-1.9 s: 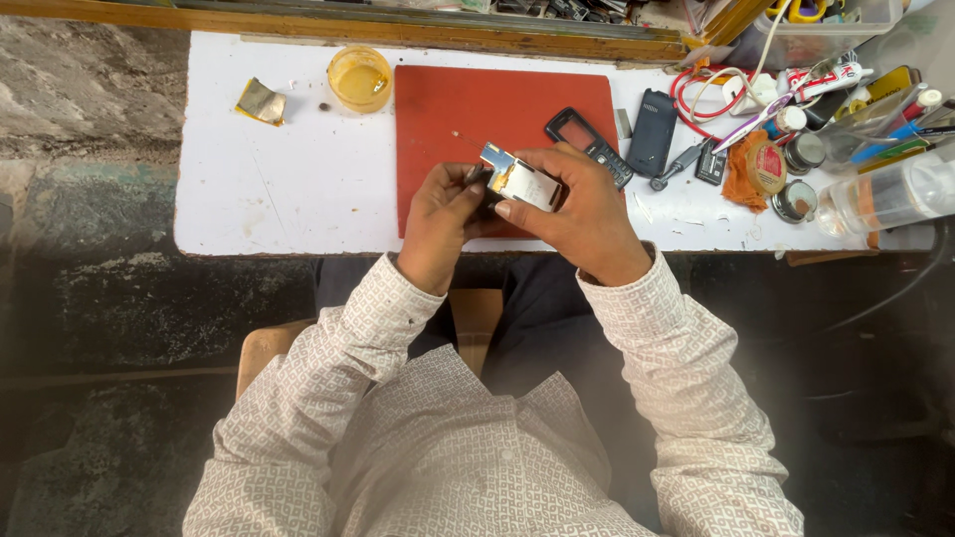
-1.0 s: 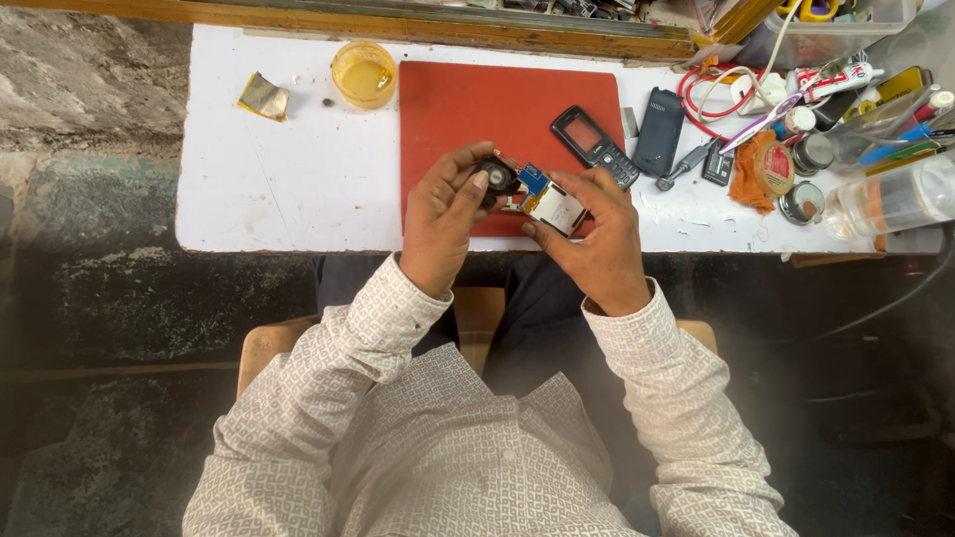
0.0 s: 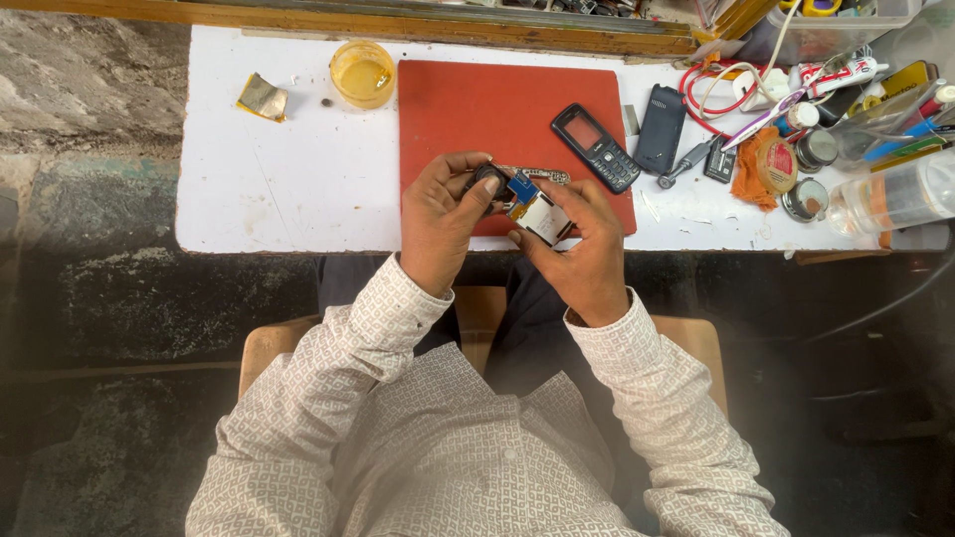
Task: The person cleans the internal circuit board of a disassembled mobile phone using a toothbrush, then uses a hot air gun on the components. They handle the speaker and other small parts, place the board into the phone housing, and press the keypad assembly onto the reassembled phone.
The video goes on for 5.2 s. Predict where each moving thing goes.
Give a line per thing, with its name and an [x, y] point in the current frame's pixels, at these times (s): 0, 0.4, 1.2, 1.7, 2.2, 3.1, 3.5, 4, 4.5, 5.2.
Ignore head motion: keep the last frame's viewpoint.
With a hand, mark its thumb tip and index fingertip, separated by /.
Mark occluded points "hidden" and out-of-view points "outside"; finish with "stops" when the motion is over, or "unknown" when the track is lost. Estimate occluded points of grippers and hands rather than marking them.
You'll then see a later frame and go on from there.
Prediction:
blue phone circuit board with white screen: [539, 212] [533, 210] [550, 203] [547, 204] [547, 207] [563, 196] [577, 196] stops
black plastic speaker housing: [489, 180] [482, 183] [501, 181] [503, 179] [504, 188] [471, 171] [466, 164] [472, 164] [455, 165] [476, 183]
left hand: [490, 180]/[488, 159] [477, 177]/[476, 158] [484, 182]/[491, 158] [486, 180]/[487, 183] [489, 177]/[491, 191] [454, 166]/[456, 157] [449, 164]/[456, 141] [455, 168]/[458, 153] [442, 178]/[445, 162] [464, 188]/[472, 162]
right hand: [512, 237]/[534, 181] [509, 236]/[530, 182] [524, 230]/[541, 175] [534, 231]/[533, 189] [542, 234]/[535, 209] [558, 222]/[549, 192] [569, 219]/[562, 188] stops

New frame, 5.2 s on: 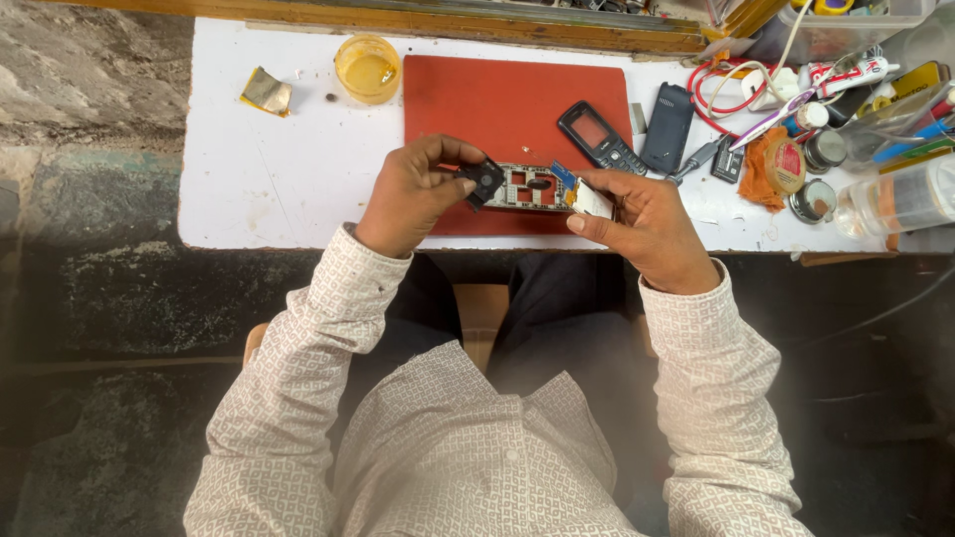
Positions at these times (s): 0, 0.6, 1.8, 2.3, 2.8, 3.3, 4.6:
blue phone circuit board with white screen: [585, 195] [590, 190] [566, 203] [566, 191] [550, 185] [555, 180] [568, 179]
black plastic speaker housing: [480, 180] [489, 177] [495, 183] [502, 181] [498, 179] [474, 167] [480, 171]
left hand: [468, 185]/[477, 159] [482, 189]/[482, 147] [479, 185]/[490, 147] [487, 194]/[489, 153] [484, 189]/[486, 152] [460, 178]/[461, 140] [474, 180]/[477, 141]
right hand: [574, 223]/[569, 182] [586, 216]/[578, 188] [561, 221]/[549, 199] [548, 221]/[558, 167] [534, 213]/[543, 154] [540, 210]/[549, 150] [549, 208]/[560, 154]

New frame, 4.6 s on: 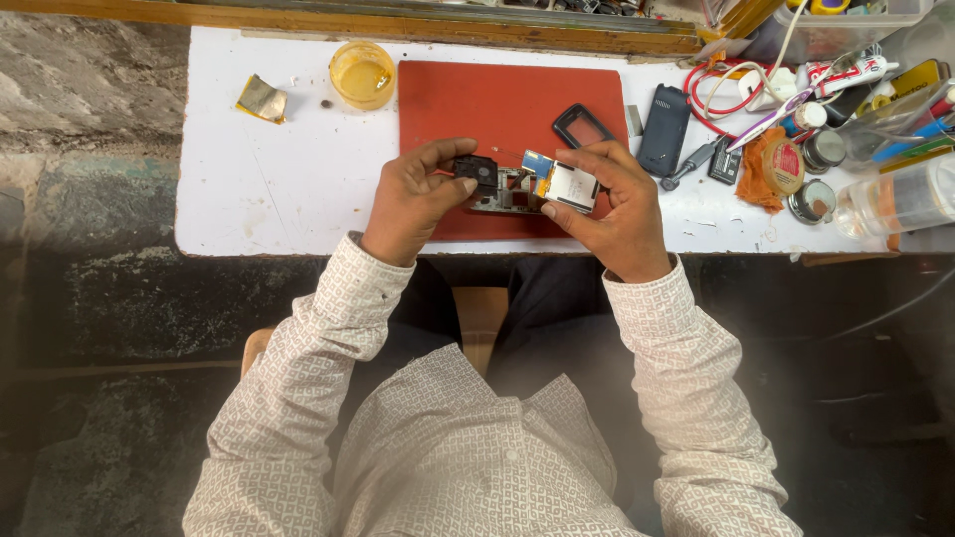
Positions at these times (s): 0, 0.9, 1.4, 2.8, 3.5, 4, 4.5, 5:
blue phone circuit board with white screen: [564, 182] [550, 185] [547, 192] stops
black plastic speaker housing: [476, 175] [489, 161] [490, 165] [493, 189] stops
left hand: [470, 184]/[473, 145] [476, 184]/[474, 162] [478, 185]/[469, 149] [484, 194]/[488, 165] stops
right hand: [545, 211]/[556, 157] [528, 208]/[550, 159] [525, 218]/[548, 167] [540, 230]/[546, 170] [541, 220]/[550, 165] [534, 222]/[547, 169] stops

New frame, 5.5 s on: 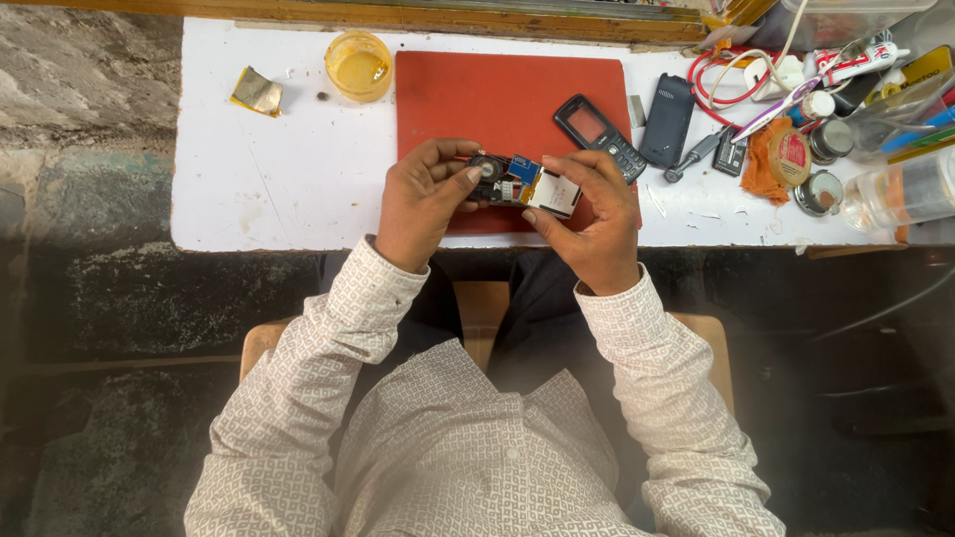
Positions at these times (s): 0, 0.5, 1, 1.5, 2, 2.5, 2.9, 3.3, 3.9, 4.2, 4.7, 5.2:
blue phone circuit board with white screen: [546, 186] [543, 182] [540, 186] [538, 184] [539, 190] [532, 195] [533, 191] [529, 176] [538, 161] stops
black plastic speaker housing: [486, 175] [482, 175] [479, 180] [483, 177] [480, 182] [477, 180] [474, 176] [481, 150] [523, 98] stops
left hand: [476, 169]/[476, 150] [470, 168]/[470, 150] [468, 173]/[466, 151] [481, 187]/[480, 159] [468, 164]/[465, 166] [465, 169]/[455, 158] [468, 173]/[453, 140] [474, 148]/[461, 122] [526, 81]/[524, 60] [511, 80]/[525, 65] [511, 81]/[523, 63] [518, 88]/[519, 70]
right hand: [525, 214]/[546, 163] [521, 209]/[540, 156] [519, 214]/[537, 161] [521, 213]/[536, 159] [519, 217]/[534, 164] [512, 221]/[528, 170] [512, 217]/[534, 163] [509, 201]/[532, 148] [522, 118]/[543, 87] [533, 113]/[551, 97] [535, 117]/[544, 95] [539, 113]/[546, 90]

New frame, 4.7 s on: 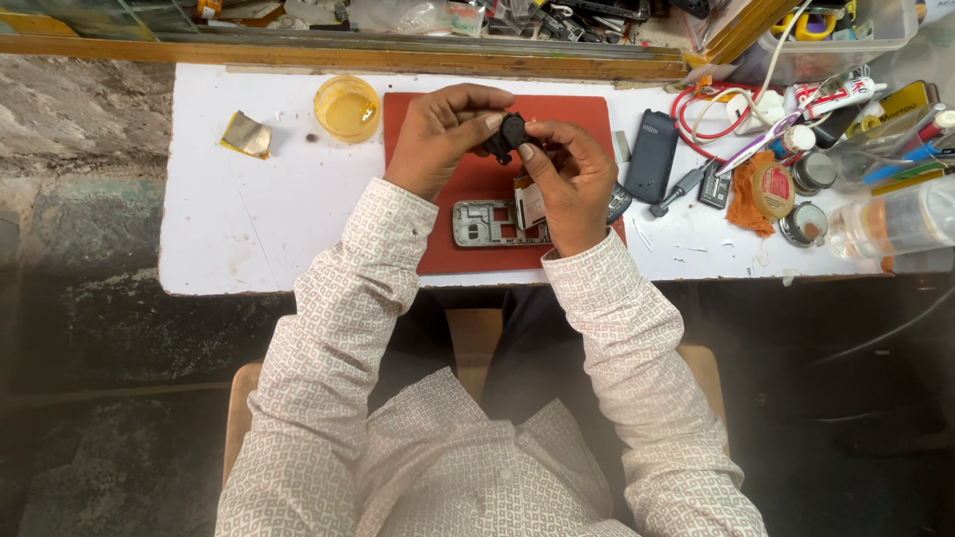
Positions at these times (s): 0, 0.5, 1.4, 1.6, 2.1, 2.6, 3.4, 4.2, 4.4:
black plastic speaker housing: [503, 137] [508, 135] [513, 135] [513, 135] [508, 144] [518, 144] [522, 144] [507, 137] [507, 138]
left hand: [499, 116]/[510, 99] [506, 123]/[507, 106] [503, 126]/[510, 105] [501, 123]/[509, 107] [506, 122]/[510, 116] [511, 133]/[515, 120] [509, 139]/[517, 130] [497, 117]/[510, 118] [493, 117]/[509, 119]

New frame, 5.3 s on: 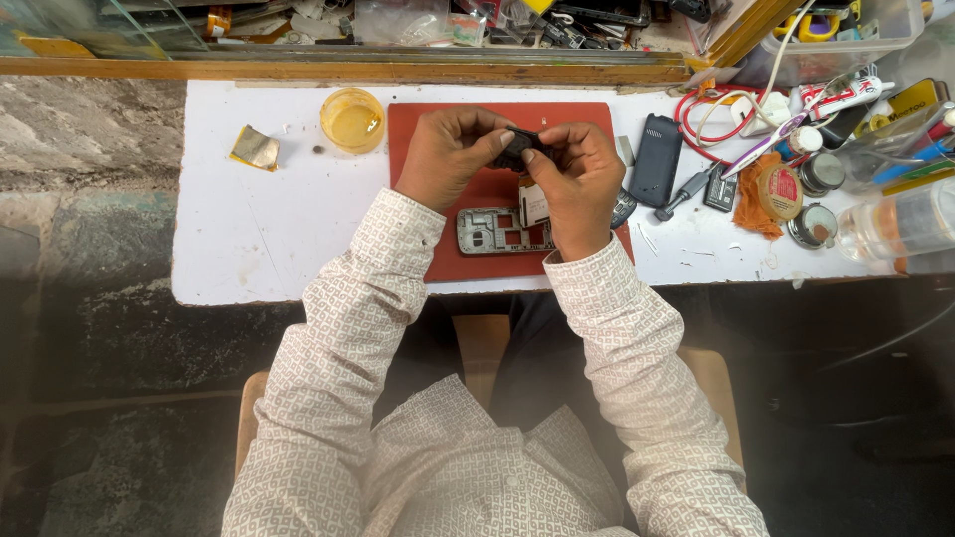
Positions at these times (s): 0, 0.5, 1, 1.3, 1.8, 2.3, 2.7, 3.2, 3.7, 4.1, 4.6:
blue phone circuit board with white screen: [533, 198] [534, 199] [532, 200] [542, 198] [542, 201] [538, 204] [536, 205] [534, 205] [532, 204] [541, 196] [558, 191]
left hand: [507, 136]/[511, 131] [510, 136]/[516, 128] [513, 141]/[516, 135] [506, 125]/[522, 132] [503, 130]/[519, 143] [517, 139]/[513, 156] [517, 142]/[508, 156] [516, 143]/[509, 157] [512, 142]/[506, 149] [516, 144]/[510, 147] [511, 139]/[509, 139]
right hand: [528, 154]/[543, 139] [529, 149]/[552, 147] [528, 151]/[553, 152] [540, 149]/[560, 140] [548, 145]/[562, 142] [543, 147]/[557, 144] [534, 150]/[551, 146] [530, 151]/[567, 150] [531, 182]/[564, 146] [513, 214]/[564, 144] [532, 210]/[572, 145]

